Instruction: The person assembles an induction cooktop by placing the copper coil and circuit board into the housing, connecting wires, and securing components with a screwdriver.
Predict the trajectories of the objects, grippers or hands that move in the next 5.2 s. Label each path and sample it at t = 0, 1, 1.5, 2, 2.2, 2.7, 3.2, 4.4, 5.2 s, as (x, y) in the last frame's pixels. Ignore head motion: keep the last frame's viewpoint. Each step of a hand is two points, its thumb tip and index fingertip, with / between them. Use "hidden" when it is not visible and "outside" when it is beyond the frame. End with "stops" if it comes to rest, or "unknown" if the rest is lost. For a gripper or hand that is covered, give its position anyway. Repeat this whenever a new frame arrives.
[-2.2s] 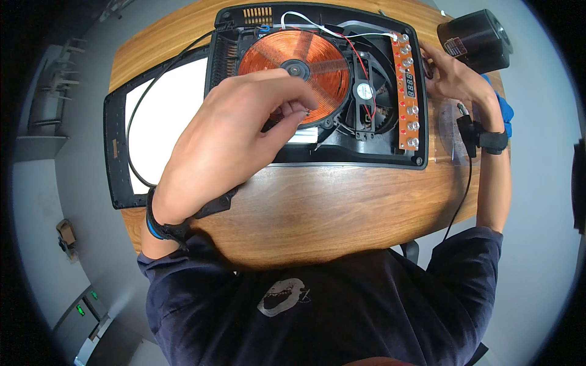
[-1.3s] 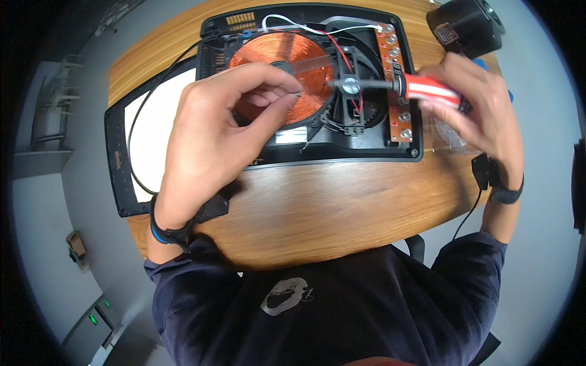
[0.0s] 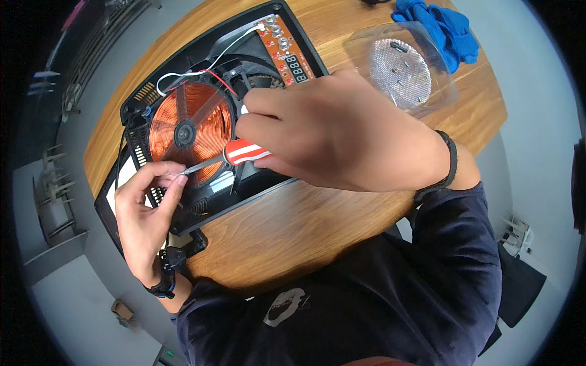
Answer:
red and white screwdriver: (231, 154) (427, 16) (409, 26) (416, 25) (416, 26) (414, 55) (405, 60) (400, 59) (390, 56)
small metal screw: (180, 174) (257, 139) (398, 74) hidden hidden hidden hidden hidden hidden
left hand: (180, 181)/(177, 170) (246, 147)/(243, 133) (397, 72)/(399, 61) (361, 129)/(381, 93) (356, 169)/(388, 119) (353, 173)/(386, 124) (362, 165)/(388, 123) (356, 175)/(393, 121) (356, 169)/(389, 121)
right hand: (275, 158)/(268, 133) (411, 25)/(403, 2) (420, 47)/(424, 36) (434, 44)/(424, 29) (438, 51)/(425, 36) (430, 49)/(430, 42) (422, 63)/(406, 47) (417, 59)/(415, 56) (407, 64)/(397, 45)

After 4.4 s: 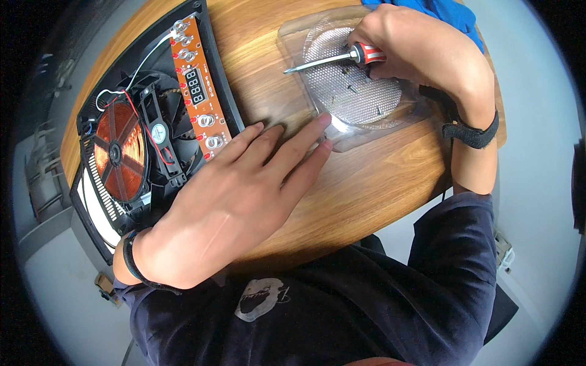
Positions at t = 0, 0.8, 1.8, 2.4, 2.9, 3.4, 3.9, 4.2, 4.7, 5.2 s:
red and white screwdriver: (353, 55) (347, 50) (377, 12) (375, 13) (377, 12) (375, 11) stops
left hand: (275, 200)/(325, 141) (276, 193)/(321, 140) (362, 144)/(329, 106) (356, 128)/(320, 108) (358, 128)/(323, 107) (322, 95)/(317, 81) (311, 77)/(318, 61) (321, 73)/(328, 51) (315, 64)/(304, 58) (319, 51)/(323, 46)
right hand: (380, 55)/(376, 50) (371, 60)/(358, 36) (396, 18)/(404, 16) (400, 18)/(408, 20) (403, 23)/(411, 23) (395, 21)/(403, 17) (392, 19)/(400, 18) (392, 19)/(399, 18) (391, 17)/(390, 13) (391, 20)/(395, 11)

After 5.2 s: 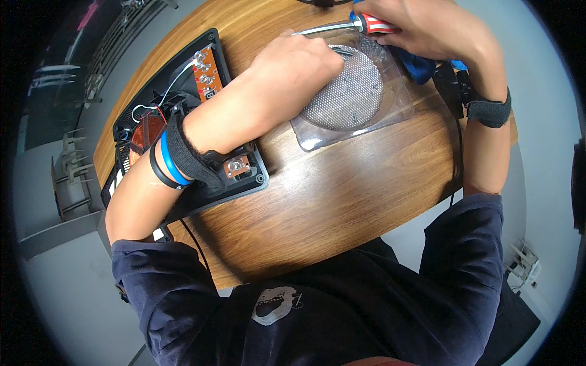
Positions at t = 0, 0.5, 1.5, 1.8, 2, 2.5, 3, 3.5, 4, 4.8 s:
red and white screwdriver: (357, 24) (350, 20) (337, 51) (335, 55) (333, 57) (327, 70) (326, 74) (265, 105) (237, 134) (221, 132)
small metal screw: hidden (297, 72) (255, 79) (258, 84) (257, 85) (252, 98) (263, 92) (221, 131) (209, 162) (199, 158)
copper induction coil: (146, 134) (146, 134) (146, 134) (146, 134) (146, 134) (146, 134) (134, 164) stops
left hand: (317, 70)/(321, 65) (283, 76)/(284, 64) (250, 92)/(243, 91) (249, 96)/(244, 93) (248, 97)/(244, 91) (239, 117)/(235, 99) (165, 176)/(162, 156) (176, 187)/(168, 161) (179, 184)/(172, 161) (185, 183)/(154, 148)
right hand: (373, 32)/(378, 23) (369, 38)/(377, 25) (347, 75)/(349, 47) (342, 74)/(343, 47) (338, 75)/(337, 48) (336, 88)/(328, 59) (353, 84)/(326, 58) (292, 104)/(258, 89) (260, 129)/(228, 117) (240, 126)/(210, 117)

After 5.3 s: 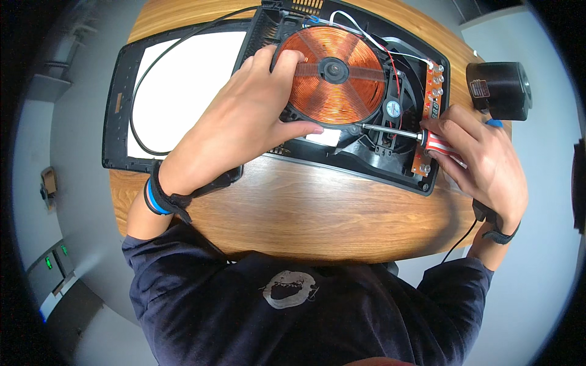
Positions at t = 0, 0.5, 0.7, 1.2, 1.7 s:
red and white screwdriver: (419, 137) (414, 135) (413, 134) (411, 128) (388, 42)
small metal screw: (359, 125) (352, 124) (351, 124) (343, 117) (313, 37)
copper induction coil: (333, 70) (326, 68) (323, 68) (318, 68) (316, 67)
left hand: (308, 126)/(298, 56) (301, 125)/(285, 55) (298, 125)/(281, 57) (297, 126)/(277, 63) (301, 125)/(278, 67)
right hand: (441, 150)/(434, 128) (436, 149)/(427, 124) (435, 150)/(427, 123) (435, 146)/(425, 116) (412, 60)/(403, 37)

